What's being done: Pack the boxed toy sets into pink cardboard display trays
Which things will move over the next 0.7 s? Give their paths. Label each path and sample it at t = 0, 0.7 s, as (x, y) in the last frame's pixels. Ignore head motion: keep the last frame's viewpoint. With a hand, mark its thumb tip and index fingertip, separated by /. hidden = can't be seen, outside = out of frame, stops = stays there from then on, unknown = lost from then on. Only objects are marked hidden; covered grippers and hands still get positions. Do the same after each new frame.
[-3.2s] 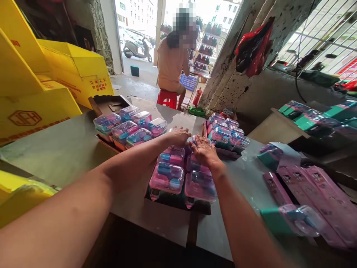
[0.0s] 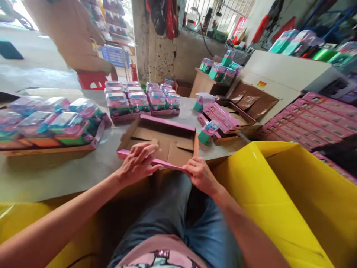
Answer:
left hand: (158, 163)/(156, 155) (163, 164)/(155, 165)
right hand: (185, 169)/(184, 171) (163, 168)/(170, 167)

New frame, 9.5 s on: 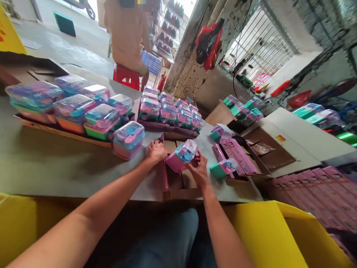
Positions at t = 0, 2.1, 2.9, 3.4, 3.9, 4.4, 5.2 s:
pink cardboard display tray: (181, 170) (177, 179) (177, 179) (177, 179) (177, 179) (177, 179) (171, 170)
pink toy set with clear lid: (182, 156) (180, 142) (191, 149) stops
pink toy set with clear lid: (128, 140) (128, 140) (207, 159) (195, 160) (189, 161) (187, 157) (183, 147)
left hand: (164, 151)/(163, 148) (173, 152)/(171, 133) (221, 162)/(212, 141) (196, 145)/(199, 145) (191, 164)/(199, 154) (190, 161)/(193, 149) (194, 148)/(193, 138)

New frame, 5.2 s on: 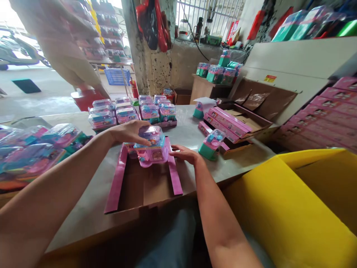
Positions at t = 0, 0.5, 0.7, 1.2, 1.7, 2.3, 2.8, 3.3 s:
pink toy set with clear lid: (134, 147) (134, 147) (134, 147) (134, 147) (134, 147) (126, 148) (123, 149) (122, 149)
pink toy set with clear lid: (151, 145) (161, 135) (161, 140) (159, 142) (162, 140) stops
left hand: (150, 143)/(152, 132) (162, 138)/(159, 123) (161, 142)/(158, 129) (164, 143)/(167, 125) (160, 144)/(164, 120) (137, 145)/(146, 129) (140, 147)/(147, 131) (141, 145)/(148, 126)
right hand: (169, 155)/(168, 147) (170, 152)/(171, 152) (173, 153)/(172, 153) (173, 151)/(172, 150) (164, 149)/(169, 132) (150, 144)/(149, 136) (150, 145)/(148, 136) (152, 145)/(148, 130)

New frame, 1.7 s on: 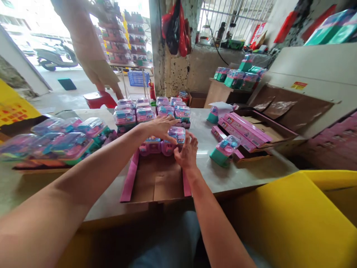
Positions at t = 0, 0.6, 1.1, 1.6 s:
pink toy set with clear lid: (150, 144) (143, 143) (141, 144) (141, 144)
left hand: (173, 143)/(179, 121) (152, 143)/(161, 128) (155, 144)/(162, 130) (156, 143)/(163, 126)
right hand: (176, 148)/(183, 133) (164, 142)/(163, 135) (164, 143)/(162, 135) (165, 144)/(163, 129)

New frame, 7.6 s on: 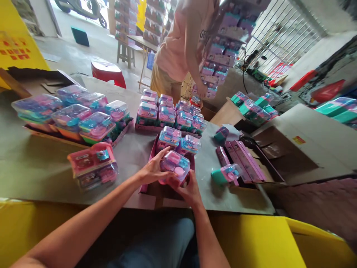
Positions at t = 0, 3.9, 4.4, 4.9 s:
pink cardboard display tray: (169, 175) (171, 174) (166, 168) (166, 168)
coral toy set with clear lid: (175, 168) (166, 158) stops
coral toy set with clear lid: (94, 167) (100, 167) (177, 223) (202, 193)
right hand: (171, 183)/(180, 171) (172, 197)/(171, 192) unknown

